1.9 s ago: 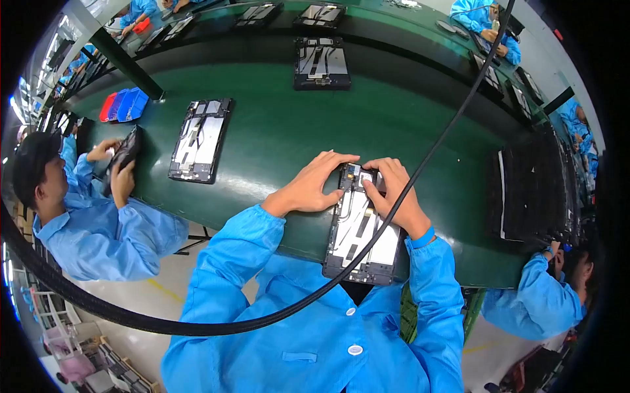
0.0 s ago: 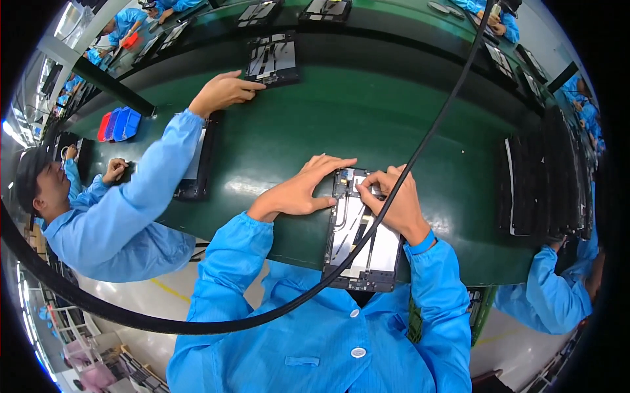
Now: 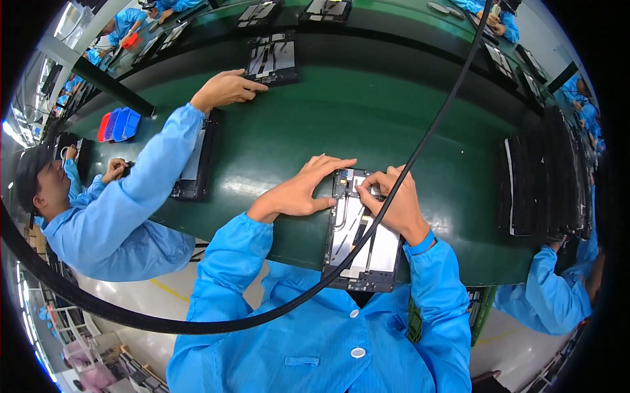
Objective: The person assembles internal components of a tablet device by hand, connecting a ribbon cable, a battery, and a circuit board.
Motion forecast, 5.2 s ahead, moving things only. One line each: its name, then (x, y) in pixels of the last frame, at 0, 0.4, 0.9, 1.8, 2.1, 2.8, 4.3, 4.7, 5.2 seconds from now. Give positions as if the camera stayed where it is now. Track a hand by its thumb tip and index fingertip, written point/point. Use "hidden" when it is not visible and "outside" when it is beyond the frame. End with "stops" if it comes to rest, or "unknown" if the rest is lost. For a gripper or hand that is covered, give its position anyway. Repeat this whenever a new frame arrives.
left hand: (329, 206)/(356, 163) (331, 204)/(362, 165) (331, 202)/(337, 181) (334, 210)/(337, 196) (332, 211)/(341, 198) (372, 247)/(369, 238) (372, 236)/(375, 224) (373, 232)/(376, 220) (374, 227)/(376, 215)
right hand: (360, 190)/(370, 189) (362, 204)/(373, 202) (367, 204)/(376, 202) (364, 206)/(372, 204) (375, 204)/(379, 202) (395, 204)/(404, 205) (386, 190)/(389, 188) (383, 189)/(387, 185) (392, 199)/(392, 162)

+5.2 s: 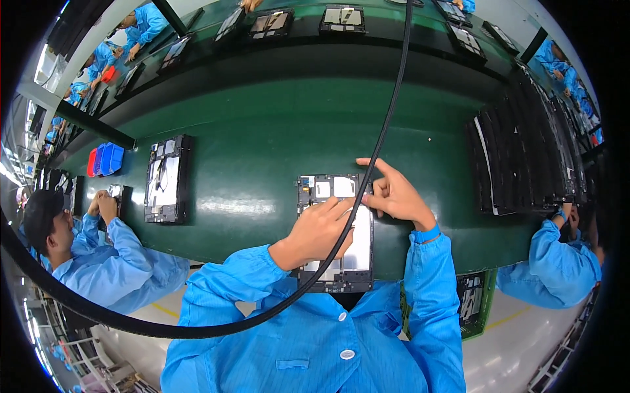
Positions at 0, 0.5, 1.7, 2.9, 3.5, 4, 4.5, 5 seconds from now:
left hand: (348, 229)/(347, 218) (350, 228)/(349, 218) (299, 260)/(305, 248) (301, 258)/(307, 248) (302, 249)/(307, 239) (299, 239)/(305, 230) (300, 239)/(308, 230) (296, 237)/(308, 225)
right hand: (362, 199)/(358, 163) (368, 205)/(358, 177) (321, 241)/(315, 239) (319, 221)/(309, 215) (316, 215)/(312, 210) (316, 214)/(313, 209) (315, 211)/(312, 205) (312, 204)/(312, 195)

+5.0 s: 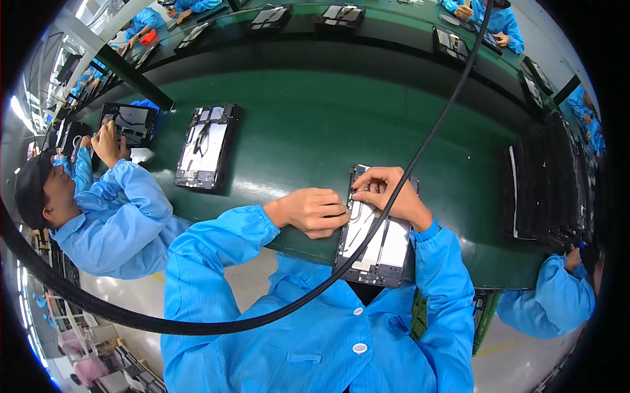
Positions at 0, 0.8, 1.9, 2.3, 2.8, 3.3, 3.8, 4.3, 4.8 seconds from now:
open tablet with silver battery and ribbon cables: (378, 227) (381, 227) (380, 227) (376, 227) (383, 228) (385, 222) (386, 110) (343, 72) (343, 72)
open tablet with silver battery and ribbon cables: hidden hidden hidden hidden hidden (585, 184) (585, 185) (576, 164) (532, 167)
left hand: (332, 226)/(347, 216) (338, 217)/(347, 210) (337, 205)/(349, 192) (337, 203)/(351, 191) (346, 202)/(357, 191) (366, 282)/(382, 264) (383, 151)/(391, 133) (337, 116)/(337, 110) (338, 139)/(337, 133)
right hand: (355, 196)/(356, 188) (353, 191)/(352, 180) (360, 186)/(356, 166) (361, 187)/(358, 164) (369, 179)/(367, 159) (504, 221)/(510, 208) (568, 214)/(581, 200) (578, 215)/(589, 198) (535, 247)/(554, 221)

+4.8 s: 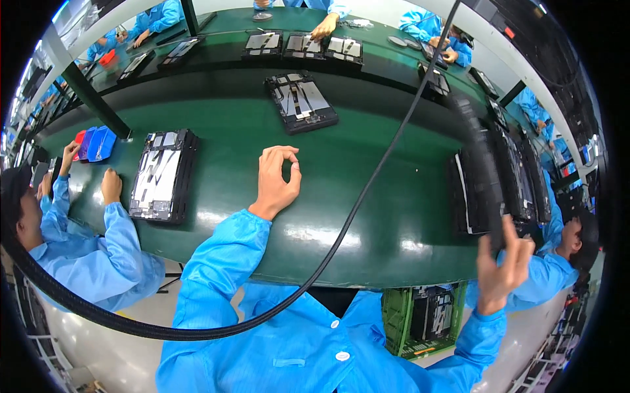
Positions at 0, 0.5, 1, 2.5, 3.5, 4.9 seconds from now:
open tablet with silver battery and ribbon cables: (481, 172) (338, 244) (335, 247) stops
left hand: (294, 166)/(294, 161) (306, 203)/(312, 183) (303, 225)/(316, 181) (303, 231)/(306, 224) (317, 239)/(311, 221) (349, 252)/(354, 244)
right hand: (493, 238)/(508, 213) (313, 303)/(316, 290) (328, 204)/(327, 192) (340, 225)/(344, 218) (340, 231)/(342, 225) (363, 225)/(374, 225)

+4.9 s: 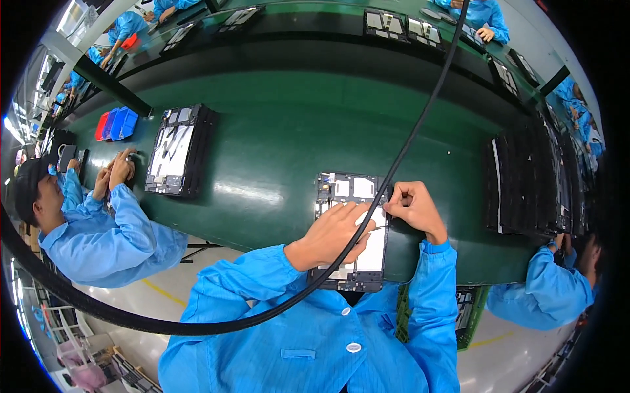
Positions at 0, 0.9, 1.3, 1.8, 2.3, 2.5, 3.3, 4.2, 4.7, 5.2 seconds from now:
left hand: (364, 236)/(370, 228) (362, 235)/(364, 227) (362, 233)/(364, 224) (355, 232)/(359, 226) (361, 230)/(365, 222) (360, 230)/(363, 220) (303, 217)/(313, 207) (302, 259)/(316, 248) (309, 260)/(319, 248) (309, 243)/(318, 233)
right hand: (384, 207)/(395, 209) (371, 193)/(375, 193) (368, 192)/(372, 192) (366, 191)/(370, 190) (374, 195)/(370, 180) (380, 206)/(368, 179) (381, 205)/(374, 193) (345, 230)/(341, 224) (338, 221)/(336, 215) (340, 217)/(332, 211)

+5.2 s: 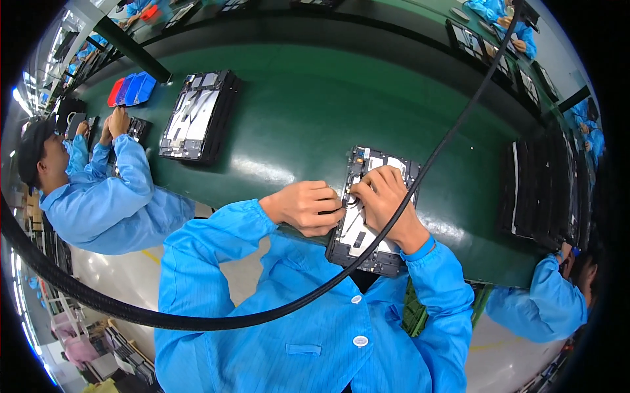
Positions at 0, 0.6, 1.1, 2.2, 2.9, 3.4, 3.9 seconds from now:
left hand: (329, 221)/(340, 211) (330, 220)/(342, 210) (330, 217)/(342, 208) (328, 211)/(342, 202) (331, 203)/(343, 195) (333, 192)/(345, 184) (330, 197)/(341, 188)
right hand: (364, 198)/(358, 190) (367, 199)/(361, 192) (363, 197)/(360, 192) (354, 180)/(356, 177) (358, 177)/(354, 171) (359, 169)/(357, 164) (355, 169)/(356, 162)

